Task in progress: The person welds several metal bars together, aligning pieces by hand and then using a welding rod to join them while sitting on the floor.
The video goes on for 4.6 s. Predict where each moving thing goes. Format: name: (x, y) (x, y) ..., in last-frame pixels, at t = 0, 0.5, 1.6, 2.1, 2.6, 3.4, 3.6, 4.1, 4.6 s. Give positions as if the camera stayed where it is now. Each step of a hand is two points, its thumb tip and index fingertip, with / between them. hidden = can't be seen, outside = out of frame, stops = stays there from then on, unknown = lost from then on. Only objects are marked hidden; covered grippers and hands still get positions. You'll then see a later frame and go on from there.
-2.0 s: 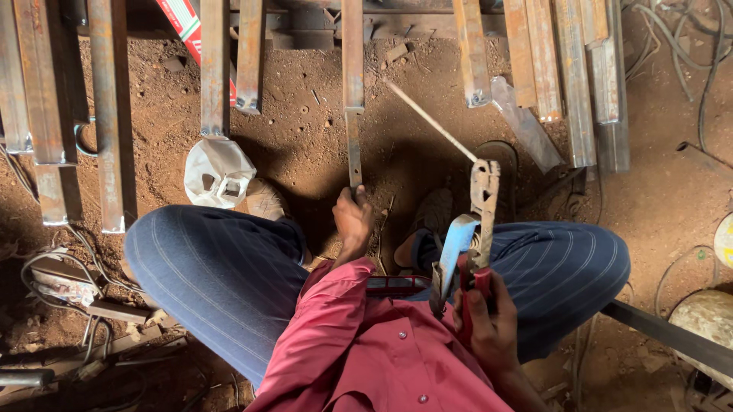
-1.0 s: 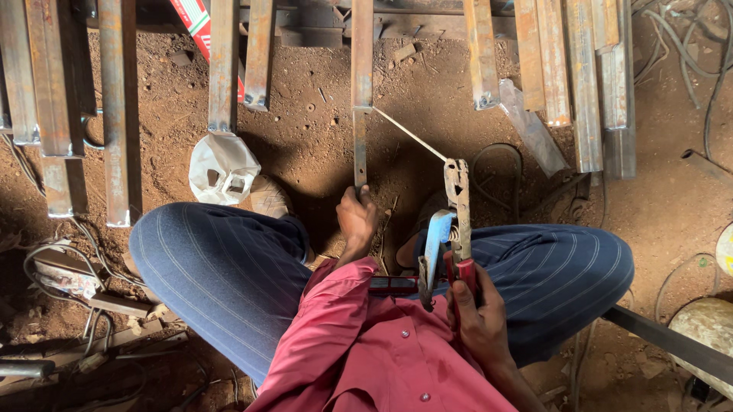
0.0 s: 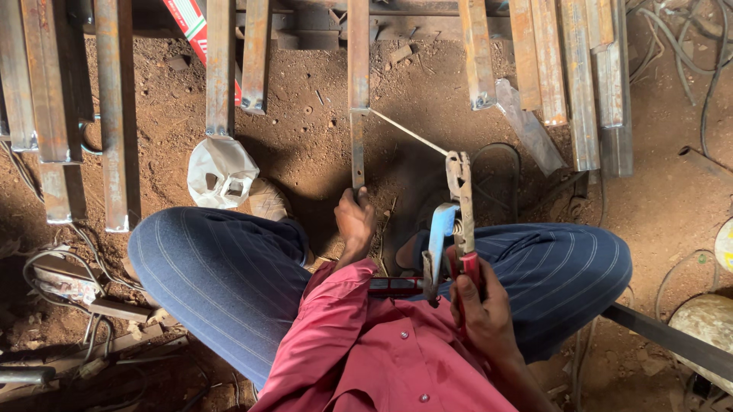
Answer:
electrode holder with welding rod: (462, 229) (457, 230) (460, 233) (460, 232) (461, 232) (447, 240) (448, 236) (445, 233) (444, 231)
right hand: (461, 276)/(452, 254) (460, 276)/(455, 254) (459, 279)/(454, 257) (460, 277)/(456, 256) (462, 277)/(456, 258) (427, 314)/(451, 278) (452, 286)/(459, 263) stops

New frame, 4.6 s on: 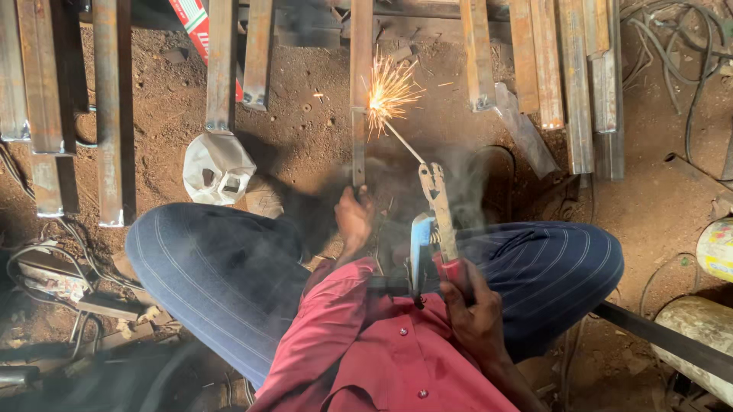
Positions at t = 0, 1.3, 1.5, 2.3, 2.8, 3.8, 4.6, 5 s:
electrode holder with welding rod: (441, 231) (447, 235) (446, 235) (436, 236) (427, 228) stops
right hand: (444, 283)/(453, 261) (449, 285)/(451, 271) (445, 282)/(449, 265) (438, 286)/(449, 258) (428, 277)/(435, 252) (434, 279)/(439, 252) (431, 281)/(431, 261) (431, 280)/(435, 258)

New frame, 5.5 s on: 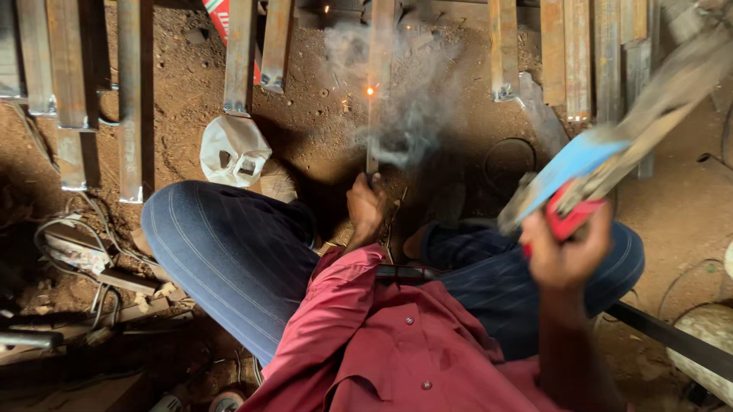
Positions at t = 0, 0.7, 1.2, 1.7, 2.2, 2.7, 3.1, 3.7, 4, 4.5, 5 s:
electrode holder with welding rod: (607, 154) (629, 113) (661, 123) (670, 119) (655, 110) (659, 109) (655, 112) (654, 110) (650, 105) (558, 207) (474, 220)
rusty square metal tube: (380, 46) (380, 46) (380, 55) (369, 48) (369, 43) (389, 40) (382, 38) (383, 37) (387, 37) (395, 26) (395, 26)
left hand: (377, 171)/(370, 182) (365, 192)/(356, 199) (383, 24)/(352, 23) (380, 34)/(354, 48) (389, 25)/outside (392, 10)/(375, 2) (392, 28)/(371, 25) (382, 42)/(371, 30) (399, 42)/(371, 36) (224, 1)/outside outside
right hand: (538, 212)/(562, 192) (562, 171)/(579, 149) (584, 177)/(597, 164) (585, 178)/(598, 166) (575, 172)/(584, 162) (578, 172)/(588, 161) (576, 175)/(588, 162) (583, 167)/(590, 160) (579, 163)/(585, 158) (552, 252)/(521, 229) (487, 253)/(461, 245)

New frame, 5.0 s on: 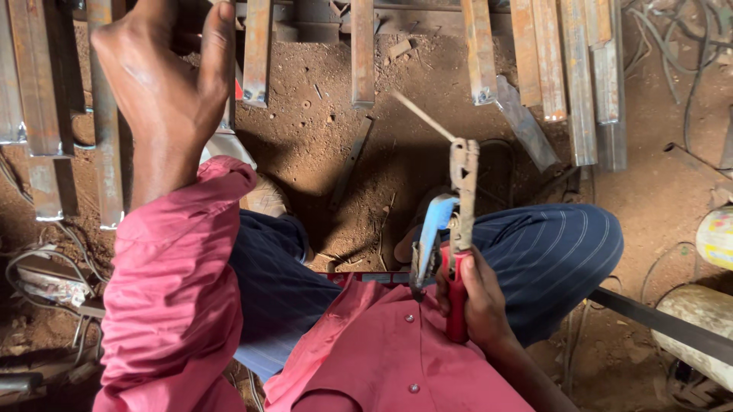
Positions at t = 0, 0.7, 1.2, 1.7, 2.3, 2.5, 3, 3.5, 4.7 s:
left hand: (211, 11)/(203, 10) (199, 1)/outside (196, 8)/(174, 10) (191, 3)/outside (201, 14)/(183, 2) (194, 10)/(180, 3) (186, 12)/outside (186, 10)/outside (189, 20)/(185, 1)

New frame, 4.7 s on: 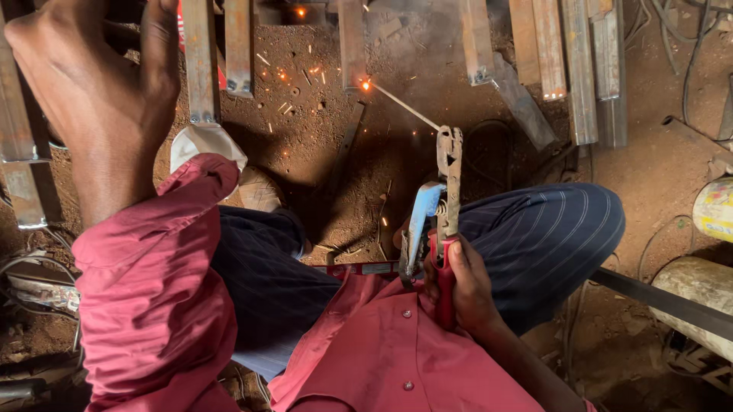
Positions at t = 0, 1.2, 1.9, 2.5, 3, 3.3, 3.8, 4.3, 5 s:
electrode holder with welding rod: (444, 213) (435, 209) stops
left hand: (147, 26)/(140, 5) (153, 33)/(127, 24) (149, 20)/(130, 0) (138, 7)/outside (155, 17)/(146, 1) (155, 17)/(140, 6) (161, 12)/(138, 0) (151, 14)/outside (150, 7)/outside
right hand: (457, 242)/(430, 242) (449, 240)/(426, 238) (444, 241)/(423, 242) (442, 237)/(421, 236) (445, 239)/(424, 245) (443, 238)/(422, 242) (445, 239)/(423, 240) (446, 239)/(423, 239) (439, 240)/(420, 240)

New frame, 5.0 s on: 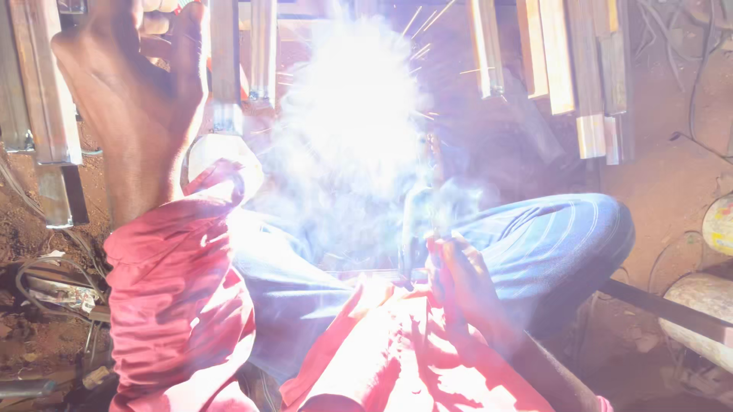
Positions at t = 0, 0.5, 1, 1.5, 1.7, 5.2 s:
electrode holder with welding rod: (439, 213) (443, 215) (442, 216) (439, 216) (460, 213) (445, 224)
left hand: (185, 14)/outside (188, 15)/(178, 6) (194, 17)/(178, 11) (187, 21)/(173, 11) (186, 24)/(172, 15) (220, 35)/(208, 31)
right hand: (447, 245)/(428, 246) (454, 247)/(433, 244) (454, 246)/(432, 244) (453, 246)/(431, 245) (476, 239)/(448, 246) (459, 249)/(443, 242)

